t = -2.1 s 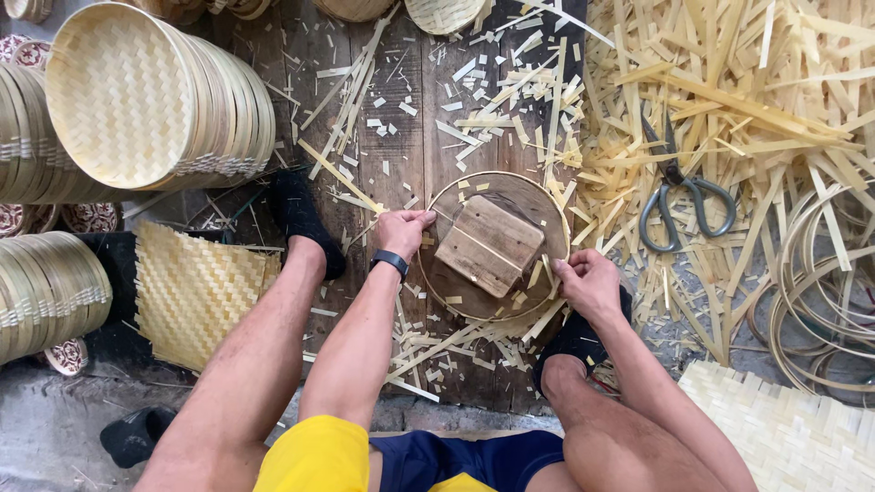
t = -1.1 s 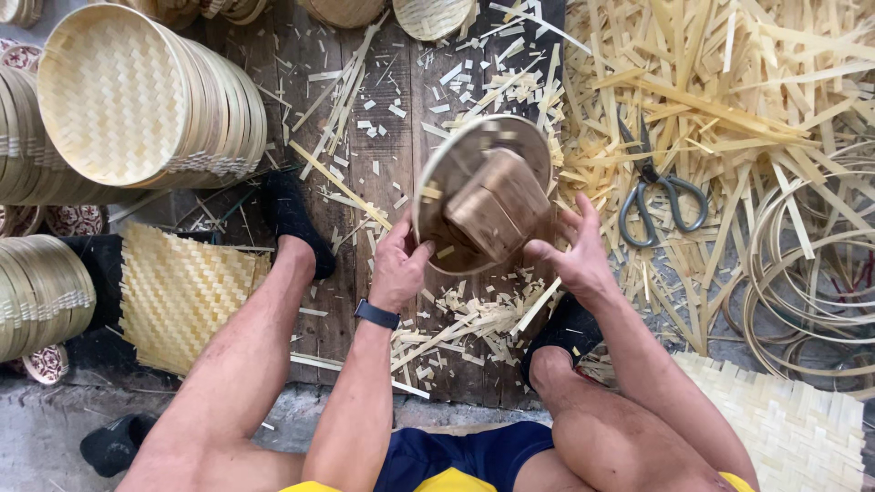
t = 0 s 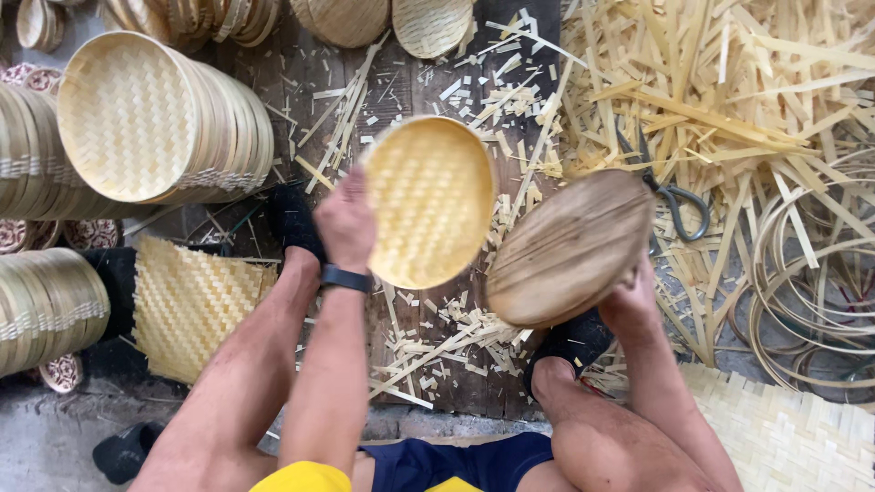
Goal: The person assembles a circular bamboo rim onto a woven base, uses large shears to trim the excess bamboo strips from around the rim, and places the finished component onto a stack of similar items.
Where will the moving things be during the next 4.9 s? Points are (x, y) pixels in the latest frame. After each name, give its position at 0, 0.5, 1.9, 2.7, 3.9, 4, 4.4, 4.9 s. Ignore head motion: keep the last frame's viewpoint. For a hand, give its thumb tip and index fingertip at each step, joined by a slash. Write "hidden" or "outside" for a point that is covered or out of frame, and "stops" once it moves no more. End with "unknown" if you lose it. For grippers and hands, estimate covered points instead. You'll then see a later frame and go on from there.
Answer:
round woven bamboo tray: (428, 202) (441, 201) (173, 96) (131, 116) (163, 95) stops
round wooden mold with block handle: (570, 249) (537, 220) (482, 216) (482, 216) (482, 216) (482, 216) (482, 216) hidden
square woven bamboo mat: (195, 307) (195, 307) (195, 307) (195, 307) (196, 285) (188, 283) outside (468, 224)
left hand: (354, 171)/(367, 174) (357, 155)/(371, 157) (217, 170)/(227, 157) (180, 179)/(186, 159) (263, 310)/(242, 302) (249, 310)/(240, 300) outside (476, 305)/(482, 283)
right hand: (591, 284)/(615, 220) (580, 256)/(561, 263) (573, 269)/(574, 266) (568, 264)/(571, 261) (573, 263)/(581, 256) (573, 262)/(581, 254) (576, 256)/(583, 250) (618, 214)/(585, 206)

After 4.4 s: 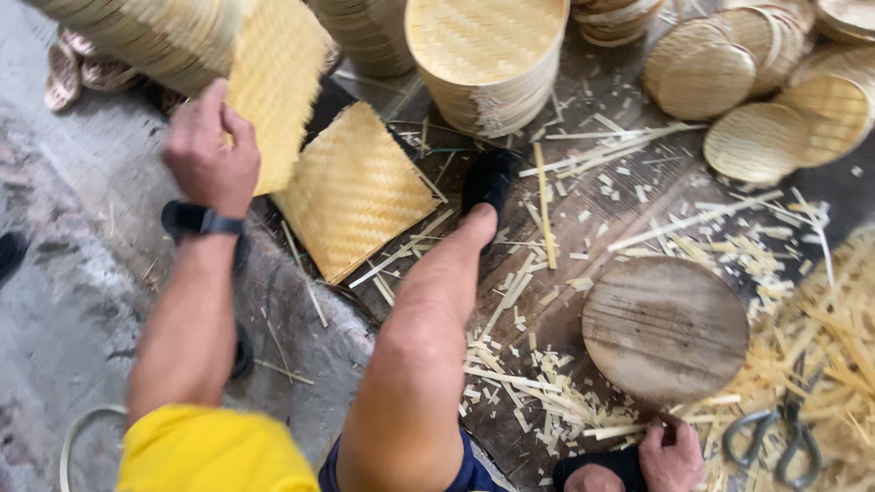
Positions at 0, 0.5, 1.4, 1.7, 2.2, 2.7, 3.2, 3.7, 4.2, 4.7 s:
square woven bamboo mat: (278, 85) (663, 335) (639, 317) (628, 311) (663, 326) stops
thin bamboo rim hoop: hidden hidden hidden hidden outside outside outside outside (820, 452) (780, 390)
left hand: (220, 108)/(221, 82) (611, 400)/(631, 387) (565, 285)/(558, 280) (561, 279)/(555, 269) (567, 248)/(547, 216) outside (808, 411)/(802, 465) (803, 375)/(724, 426) (701, 258)/(705, 298) (673, 242)/(662, 282)
right hand: (656, 417)/(663, 416) (763, 424)/(730, 393) (700, 398)/(701, 397) outside outside outside outside (770, 458)/(795, 477) outside outside

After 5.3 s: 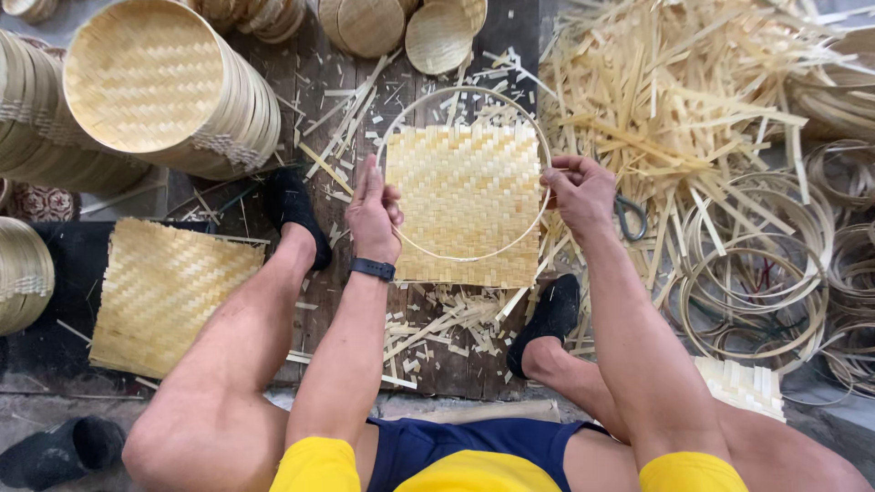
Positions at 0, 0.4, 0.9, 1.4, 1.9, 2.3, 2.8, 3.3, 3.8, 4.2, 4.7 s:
square woven bamboo mat: (462, 205) (462, 205) (462, 205) (462, 205) (462, 205) (472, 192) (475, 209) (473, 209) (462, 209) (462, 217) (459, 224)
thin bamboo rim hoop: (463, 174) (461, 208) (464, 211) (467, 218) (465, 221) (474, 206) (474, 225) (472, 220) (463, 213) (462, 220) (459, 224)
left hand: (373, 174)/(377, 158) (400, 214)/(393, 203) (401, 212)/(395, 210) (406, 219)/(397, 216) (402, 221)/(395, 219) (453, 164)/(444, 151) (471, 159)/(468, 162) (471, 157)/(465, 157) (468, 150)/(457, 162) (469, 157)/(449, 176) (463, 157)/(450, 175)
right hand: (546, 172)/(551, 164) (523, 210)/(529, 199) (525, 211)/(529, 207) (525, 218)/(534, 212) (526, 226)/(532, 221) (435, 271)/(436, 218) (436, 288)/(439, 247) (429, 279)/(435, 244) (480, 155)/(481, 147) (487, 152)/(484, 148) (503, 141)/(489, 150)

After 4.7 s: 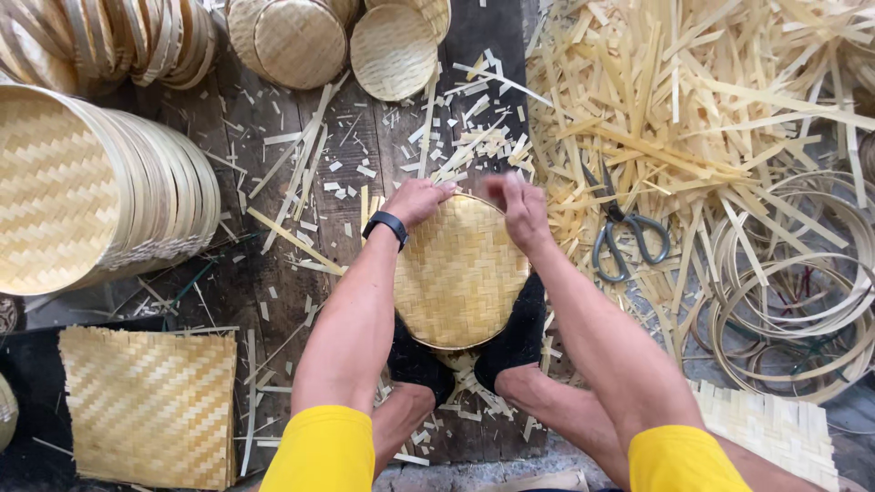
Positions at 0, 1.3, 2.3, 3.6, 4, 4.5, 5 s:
round wooden mold with block handle: hidden hidden (451, 264) (458, 273) (461, 274) (463, 275) (464, 283)
square woven bamboo mat: (458, 271) (446, 240) (450, 261) (460, 269) (462, 272) (463, 275) (463, 284)
thin bamboo rim hoop: (458, 271) (446, 240) (450, 264) (457, 273) (459, 275) (461, 276) (463, 284)
large metal shears: (615, 215) (615, 215) (615, 215) (564, 277) (552, 261) (553, 261) (545, 246)
left hand: (455, 183)/(440, 203) (345, 249)/(351, 258) (346, 245)/(380, 241) (503, 297)/(440, 239) (489, 299)/(452, 236) (488, 305)/(458, 239) (481, 318)/(472, 247)
right hand: (506, 170)/(488, 173) (665, 292)/(684, 281) (542, 254)/(520, 241) (554, 292)/(577, 271) (555, 282)/(576, 268) (555, 274)/(575, 262) (543, 249)/(569, 237)

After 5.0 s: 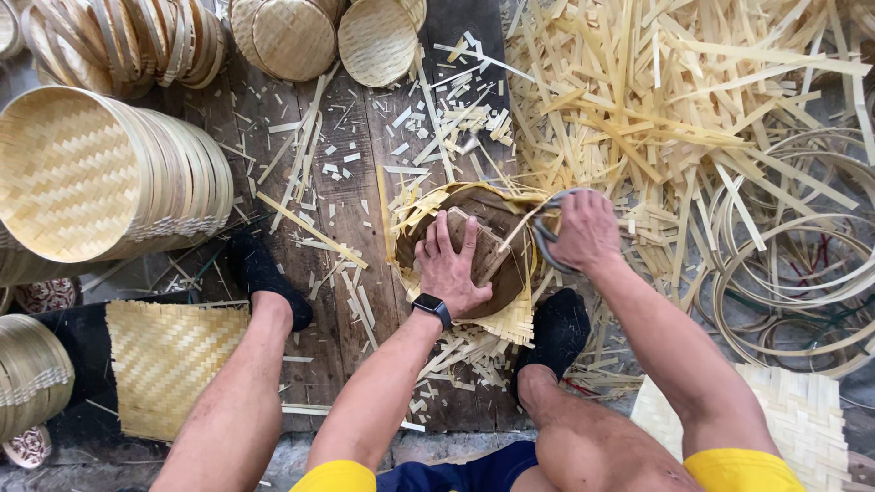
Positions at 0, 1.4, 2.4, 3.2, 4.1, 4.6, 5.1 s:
round wooden mold with block handle: (466, 251) (453, 247) (455, 253) (455, 254) (451, 263) stops
square woven bamboo mat: (466, 254) (443, 243) (440, 248) (445, 248) (453, 254) (455, 257) hidden
thin bamboo rim hoop: (466, 254) (453, 248) (455, 253) (455, 254) (451, 263) stops
large metal shears: (544, 213) (523, 202) (528, 208) (534, 213) (542, 206) (534, 209) (526, 212)
bunch of trimmed bamboo offcuts: hidden (487, 195) (482, 199) (517, 198) (528, 227) (523, 221) (521, 227)
left hand: (486, 287)/(470, 215) (485, 278)/(453, 207) (495, 265)/(418, 211) (472, 299)/(461, 213) (495, 291)/(475, 226) (482, 311)/(494, 247) (480, 316)/(499, 261)
right hand: (545, 219)/(571, 205) (531, 204)/(555, 187) (549, 213)/(562, 208) (554, 204)/(560, 192) (571, 218)/(559, 202) (562, 211)/(561, 207) (549, 211)/(555, 206)

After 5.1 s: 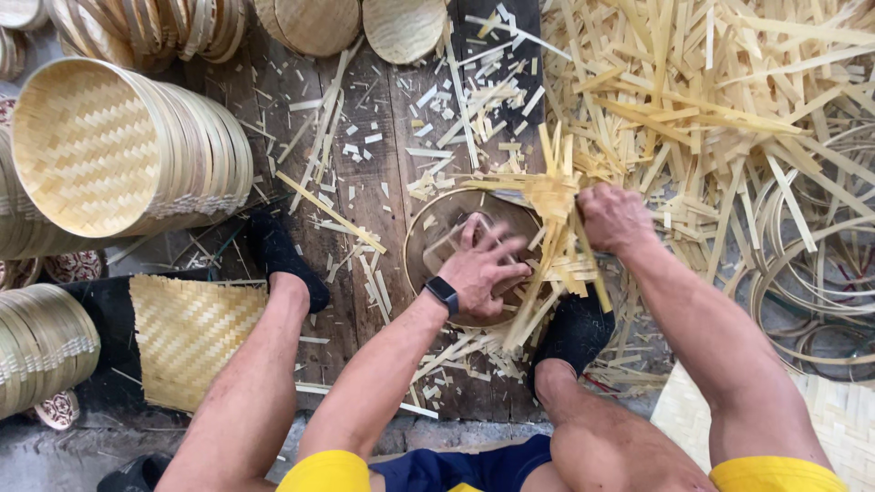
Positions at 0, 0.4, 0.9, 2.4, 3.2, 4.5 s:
round wooden mold with block handle: (474, 254) (476, 254) (485, 241) (490, 245) (486, 248) (482, 224)
thin bamboo rim hoop: (474, 254) (476, 254) (485, 241) (491, 243) (486, 248) (482, 224)
large metal shears: (561, 203) (553, 205) (691, 204) (633, 192) stops
bunch of trimmed bamboo offcuts: (555, 219) (552, 219) (658, 172) hidden hidden hidden
left hand: (506, 308)/(530, 253) (503, 304)/(508, 215) (505, 244)/(454, 203) (504, 173)/(490, 172) (424, 209)/(420, 219) (468, 282)/(469, 281)
right hand: (586, 204)/(593, 198) (585, 206)/(587, 201) (673, 239)/(696, 254) (586, 239)/(599, 223) (554, 255)/(557, 252) (540, 259)/(540, 263)

